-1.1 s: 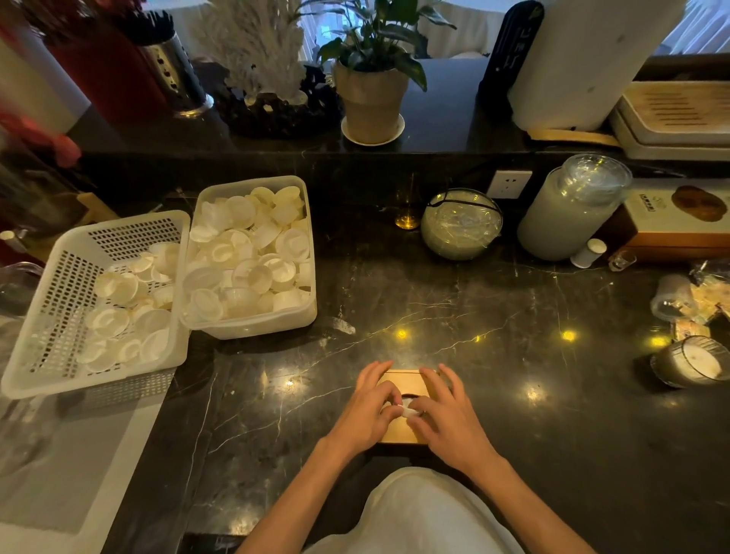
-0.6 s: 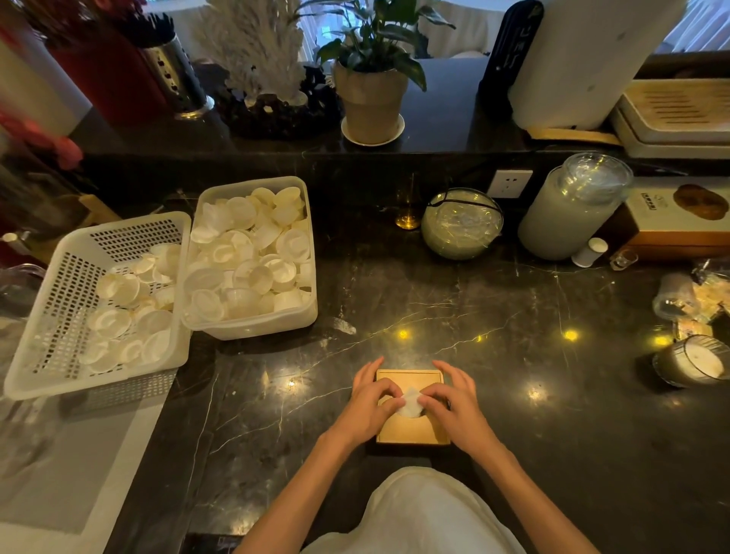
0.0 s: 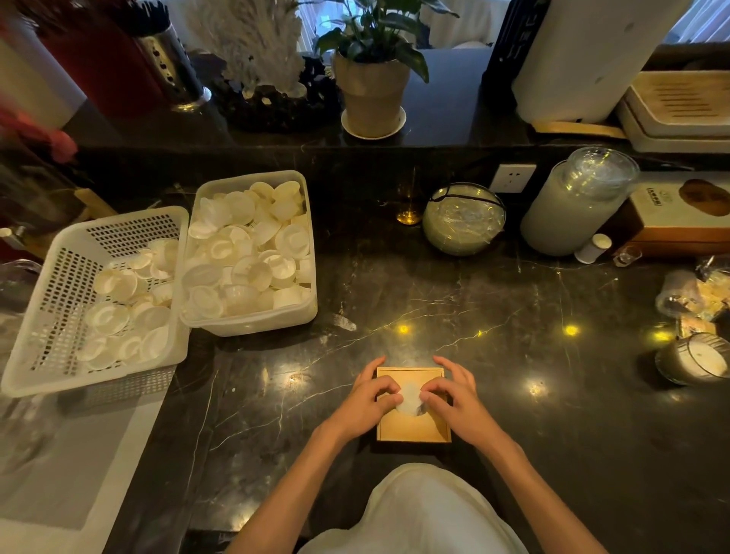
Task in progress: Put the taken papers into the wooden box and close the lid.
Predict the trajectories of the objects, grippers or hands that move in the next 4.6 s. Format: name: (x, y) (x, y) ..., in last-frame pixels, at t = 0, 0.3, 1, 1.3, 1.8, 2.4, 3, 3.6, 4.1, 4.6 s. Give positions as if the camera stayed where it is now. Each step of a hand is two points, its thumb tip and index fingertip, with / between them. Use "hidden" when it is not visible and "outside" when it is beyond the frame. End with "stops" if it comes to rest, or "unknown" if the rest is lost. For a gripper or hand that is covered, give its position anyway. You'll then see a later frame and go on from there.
square wooden tissue box: (413, 407) (413, 407) (413, 407) (413, 407) (413, 407) (413, 407) (414, 395) (402, 253) (402, 255) (401, 248)
white tissue paper: (411, 399) (410, 398) (413, 399) (413, 399) (412, 400) (413, 399) (414, 389) (401, 249) (402, 254) (402, 246)
left hand: (403, 396)/(403, 401) (402, 394)/(402, 400) (404, 394)/(403, 400) (405, 395)/(402, 399) (402, 393)/(399, 399) (404, 391)/(402, 397) (393, 373)/(389, 362) (374, 233)/(395, 245) (379, 242)/(394, 257) (398, 268)/(383, 250)
right hand: (420, 396)/(418, 401) (417, 399)/(418, 405) (420, 393)/(421, 401) (423, 391)/(424, 398) (421, 394)/(421, 401) (424, 394)/(422, 399) (451, 373)/(429, 368) (438, 229)/(408, 240) (435, 238)/(410, 245) (412, 265)/(422, 251)

